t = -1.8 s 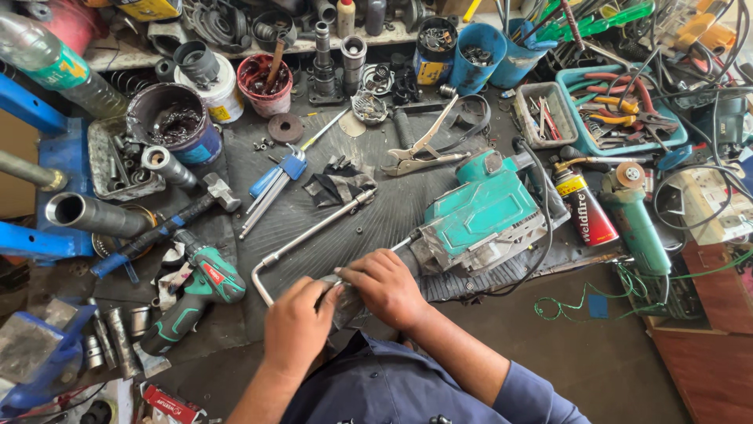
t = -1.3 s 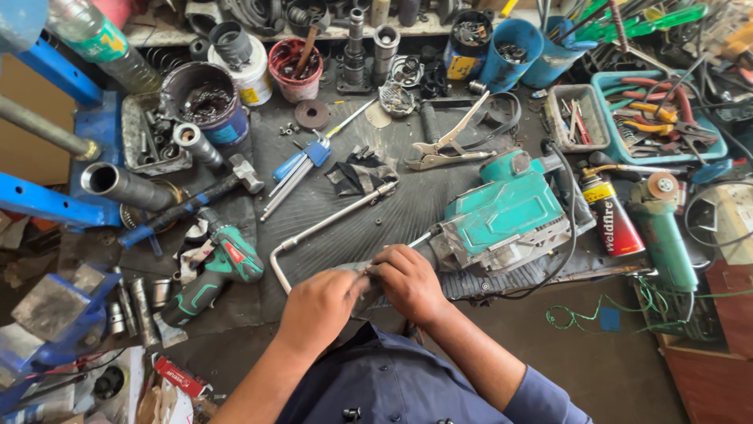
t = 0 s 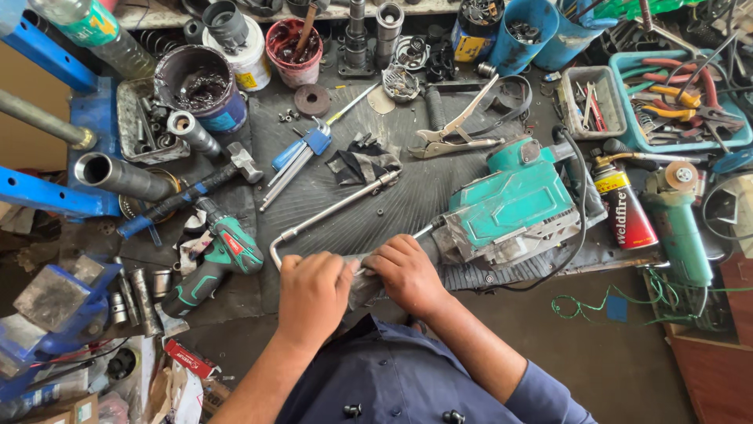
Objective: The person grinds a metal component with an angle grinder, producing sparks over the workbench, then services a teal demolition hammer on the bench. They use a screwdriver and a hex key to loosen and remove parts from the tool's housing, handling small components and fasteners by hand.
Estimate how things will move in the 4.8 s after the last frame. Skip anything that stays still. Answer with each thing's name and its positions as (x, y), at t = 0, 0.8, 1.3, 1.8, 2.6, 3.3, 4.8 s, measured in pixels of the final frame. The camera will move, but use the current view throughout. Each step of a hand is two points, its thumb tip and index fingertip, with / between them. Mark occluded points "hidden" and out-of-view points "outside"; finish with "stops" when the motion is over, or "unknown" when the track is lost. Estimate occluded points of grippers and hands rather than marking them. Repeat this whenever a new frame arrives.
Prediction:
silver L-shaped hex key: (360, 271) (361, 266) (355, 264) (362, 253) (356, 264) (363, 258) (363, 256)
left hand: (357, 264)/(342, 271) (363, 276)/(349, 268) (357, 276)/(339, 259) (354, 285)/(354, 253) (369, 291)/(357, 249) (348, 291)/(352, 259) (337, 280)/(350, 258)
right hand: (377, 275)/(366, 261) (369, 270)/(366, 255) (372, 266)/(368, 257) (371, 259)/(367, 248) (374, 265)/(370, 255) (368, 263)/(368, 255) (367, 261)/(370, 254)

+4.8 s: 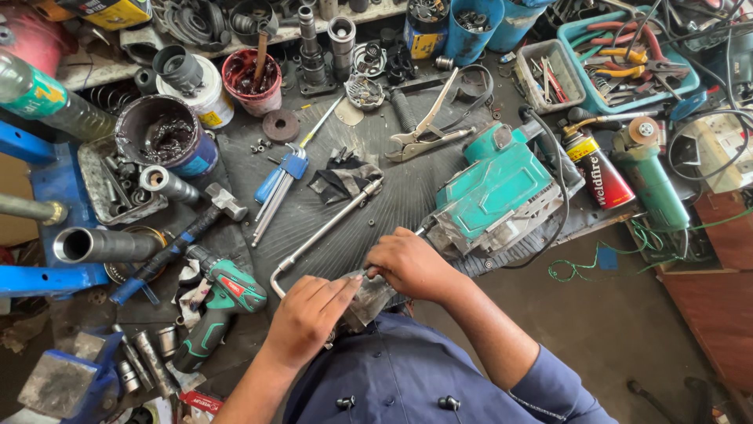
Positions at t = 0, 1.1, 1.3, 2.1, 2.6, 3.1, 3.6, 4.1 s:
left hand: (346, 303)/(355, 279) (363, 307)/(346, 288) (352, 281)/(338, 288) (360, 275)/(356, 286) (357, 271)/(358, 295) (345, 265)/(355, 279) (389, 210)/(391, 212) (409, 207)/(402, 220)
right hand: (371, 277)/(372, 269) (376, 285)/(372, 275) (373, 289)/(372, 277) (376, 281)/(375, 268) (374, 275)/(369, 262) (377, 279)/(376, 262) (382, 283)/(378, 271) (382, 280)/(387, 269)

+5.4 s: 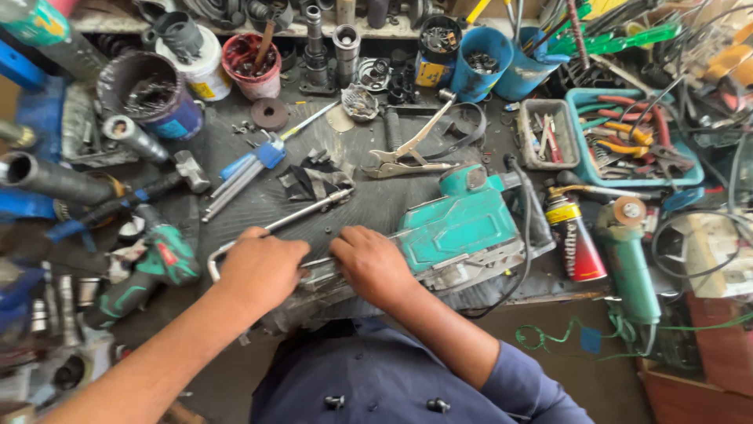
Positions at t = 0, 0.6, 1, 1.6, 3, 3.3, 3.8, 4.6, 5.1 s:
teal demolition hammer: (429, 250) (414, 249) (407, 241) (415, 239) (443, 233) (446, 230) (450, 229) (443, 227) (443, 230)
silver L-shaped hex key: (315, 261) (323, 256) (305, 267) (307, 270) (354, 255) (359, 251) (359, 251) (360, 252) (352, 253)
left hand: (307, 275)/(292, 265) (311, 258)/(307, 251) (327, 264)/(319, 271) (334, 260)/(331, 267) (346, 270)/(333, 261) (345, 255)/(340, 261) (347, 255)/(336, 260) (355, 261)/(344, 249) (354, 263)/(347, 240)
right hand: (341, 265)/(340, 257) (342, 264)/(337, 254) (337, 262)/(336, 256) (347, 262)/(346, 257) (371, 257)/(370, 241) (372, 260)/(371, 239) (372, 260)/(374, 234) (368, 260)/(370, 235) (367, 260)/(367, 251)

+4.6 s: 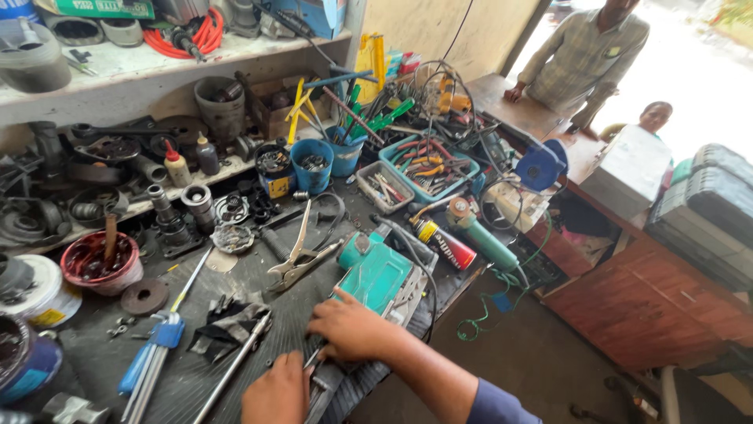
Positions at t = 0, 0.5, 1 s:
silver L-shaped hex key: (311, 359) (306, 364) outside
right hand: (325, 359)/(314, 337) (324, 359)/(319, 352) (330, 353)/(318, 344)

